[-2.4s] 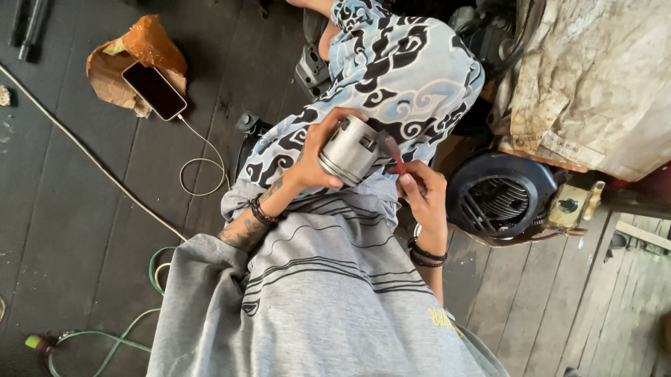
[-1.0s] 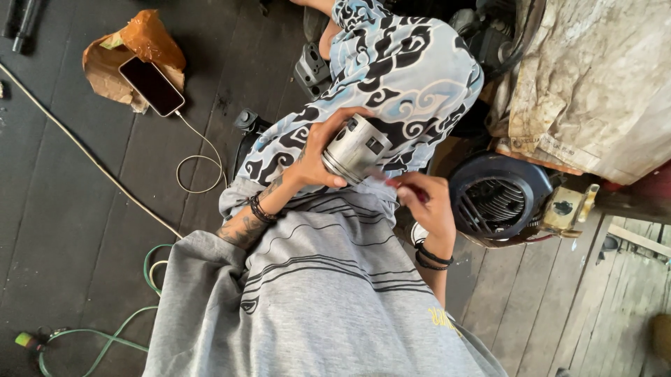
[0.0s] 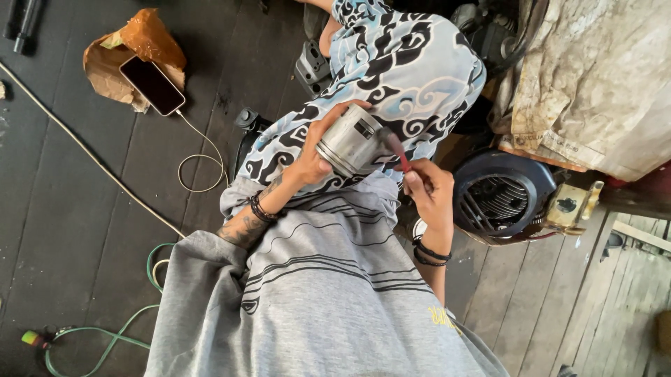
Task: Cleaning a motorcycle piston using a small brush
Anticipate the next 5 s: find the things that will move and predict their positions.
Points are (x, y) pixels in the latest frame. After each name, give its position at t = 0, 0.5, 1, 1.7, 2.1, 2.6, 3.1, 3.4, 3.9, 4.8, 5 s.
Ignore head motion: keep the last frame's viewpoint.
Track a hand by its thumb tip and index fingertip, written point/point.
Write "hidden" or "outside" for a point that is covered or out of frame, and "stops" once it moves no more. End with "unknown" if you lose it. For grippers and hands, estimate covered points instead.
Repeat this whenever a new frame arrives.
silver motorcycle piston: (350, 141) (351, 142) (352, 140) (350, 148) (307, 168) (290, 190) (256, 181) (281, 199) (280, 189) (287, 192) (285, 192)
red toothbrush: (405, 164) (395, 183) (399, 172) (393, 184) (385, 186) (368, 203) (344, 197) (372, 197) (358, 198) (398, 175) (380, 188)
left hand: (321, 178)/(369, 96) (320, 181)/(369, 97) (322, 177)/(370, 98) (311, 171)/(360, 118) (267, 211)/(345, 125) (273, 241)/(305, 145) (215, 232)/(273, 127) (265, 249)/(297, 154) (264, 235)/(292, 144) (272, 241)/(297, 144) (273, 240)/(297, 145)
right hand: (409, 172)/(399, 173) (398, 186)/(392, 190) (403, 176)/(396, 184) (392, 186)/(388, 185) (380, 197)/(371, 198) (364, 206)/(375, 210) (333, 205)/(330, 203) (367, 194)/(369, 188) (356, 199)/(369, 212) (397, 181)/(400, 171) (380, 192)/(380, 198)

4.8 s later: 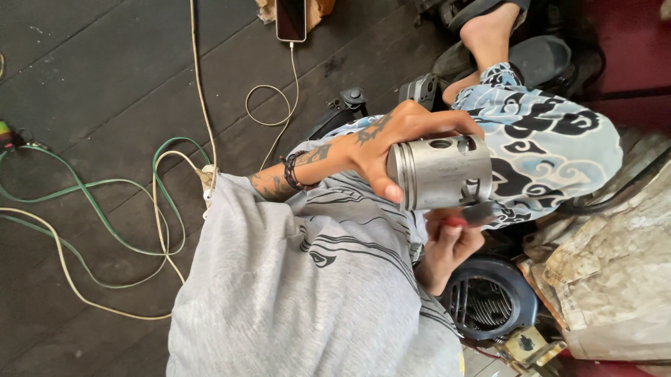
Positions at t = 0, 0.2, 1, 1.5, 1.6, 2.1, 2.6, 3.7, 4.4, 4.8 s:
silver motorcycle piston: (441, 173) (439, 171) (436, 171) (435, 170) (434, 170) (448, 160) (458, 170) (507, 177) (481, 184) (473, 178)
red toothbrush: (457, 221) (440, 221) (440, 219) (458, 219) (450, 219) (452, 213) (485, 207) (504, 236) (496, 247) (492, 253)
left hand: (401, 202)/(475, 143) (401, 202)/(473, 142) (403, 201)/(470, 142) (398, 199)/(469, 145) (396, 197)/(468, 142) (417, 205)/(476, 122) (439, 221)/(484, 116) (477, 203)/(531, 153) (448, 197)/(517, 166) (442, 177)/(505, 164)
right hand: (456, 226)/(458, 219) (438, 225)/(432, 229) (437, 221)/(435, 228) (461, 222)/(448, 216) (450, 219)/(435, 216) (453, 216)/(432, 211) (483, 219)/(480, 209) (522, 250)/(503, 234) (523, 267)/(508, 252) (517, 269)/(513, 262)

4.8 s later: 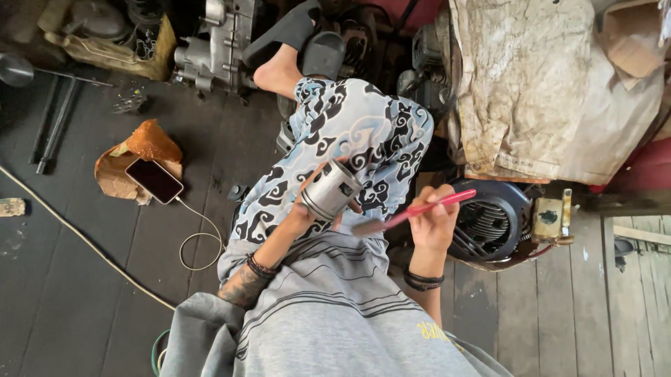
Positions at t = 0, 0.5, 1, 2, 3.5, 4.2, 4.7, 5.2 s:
red toothbrush: (415, 210) (408, 207) (399, 201) (394, 208) (403, 221) (412, 199) (402, 210) (409, 209)
left hand: (305, 215)/(346, 158) (295, 211)/(346, 158) (290, 217)/(342, 163) (286, 213)/(344, 159) (290, 214)/(337, 155) (297, 218)/(339, 154) (299, 220)/(340, 156) (294, 225)/(340, 161)
right hand: (440, 203)/(435, 201) (428, 201)/(427, 200) (418, 197)/(413, 193) (412, 203)/(407, 200) (420, 235)/(410, 232) (451, 212)/(428, 203) (436, 207)/(414, 211) (441, 204)/(418, 208)

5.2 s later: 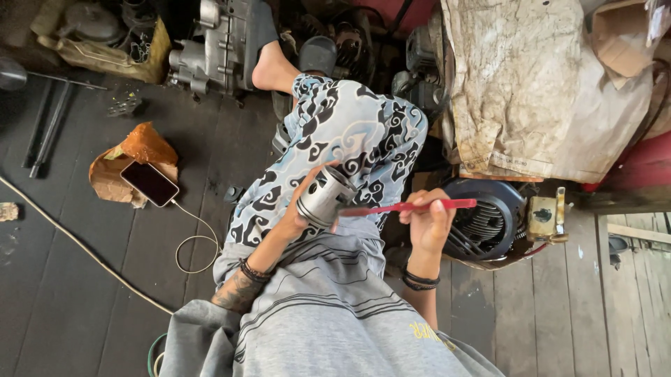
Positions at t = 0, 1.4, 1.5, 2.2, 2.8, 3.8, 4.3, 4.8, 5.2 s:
red toothbrush: (408, 206) (396, 207) (390, 212) (391, 212) (397, 208) (397, 211) (397, 213) (392, 209) (406, 205)
right hand: (440, 200)/(417, 205) (428, 202)/(406, 204) (419, 206)/(399, 210) (422, 208)/(402, 211) (429, 203)/(409, 205) (425, 204)/(405, 207) (426, 202)/(405, 209) (425, 206)/(403, 208) (441, 202)/(418, 204)

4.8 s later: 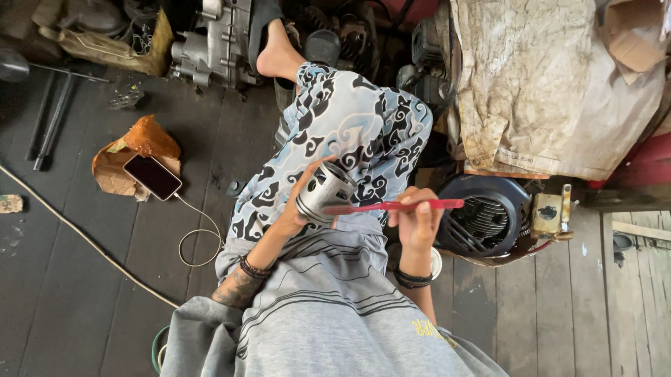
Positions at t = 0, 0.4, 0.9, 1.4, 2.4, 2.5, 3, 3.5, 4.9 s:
red toothbrush: (394, 205) (408, 201) (403, 208) (393, 212) (407, 204) (407, 205) (408, 204) (426, 202) (423, 213)
left hand: (295, 220)/(333, 154) (292, 220)/(333, 154) (289, 221)/(335, 155) (293, 224)/(337, 154) (289, 224)/(333, 158) (289, 225)/(333, 159) (314, 229)/(337, 150) (310, 225)/(334, 153) (315, 234)/(331, 150)
right hand: (428, 203)/(406, 204) (444, 199)/(421, 200) (438, 199)/(413, 205) (426, 204)/(402, 209) (443, 199)/(421, 205) (443, 198)/(422, 206) (447, 203)/(426, 204) (468, 202)/(449, 202) (466, 223)/(446, 209)

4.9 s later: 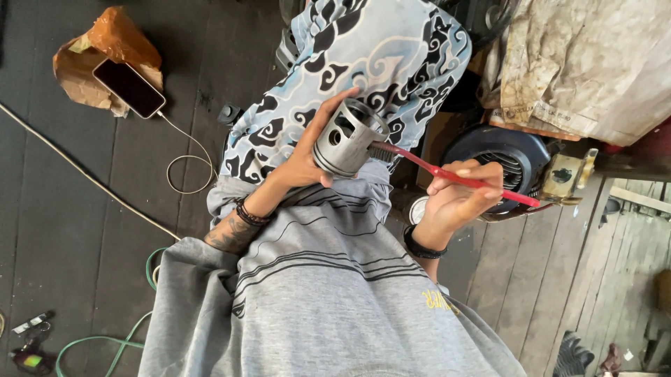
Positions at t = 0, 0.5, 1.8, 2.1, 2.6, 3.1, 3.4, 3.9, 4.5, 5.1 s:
silver motorcycle piston: (349, 139) (351, 140) (345, 136) (331, 132) (335, 128) stops
red toothbrush: (448, 175) (452, 193) (451, 168) (421, 183) (387, 196) (393, 172) (400, 174) (404, 181) (412, 185) (407, 181)
left hand: (326, 193)/(351, 87) (324, 193)/(352, 91) (310, 178)/(355, 96) (313, 181)/(336, 83) (317, 181)/(343, 80) (319, 180)/(341, 83) (326, 186)/(343, 84) (332, 191)/(347, 89) (324, 185)/(344, 87) (330, 189)/(346, 89)
right hand: (499, 194)/(475, 173) (491, 215)/(467, 199) (493, 179)/(477, 174) (462, 245)/(442, 197) (400, 219)/(404, 211) (403, 184)/(399, 169) (406, 182)/(402, 168) (412, 190)/(405, 175) (422, 193)/(414, 180) (415, 190)/(408, 176)

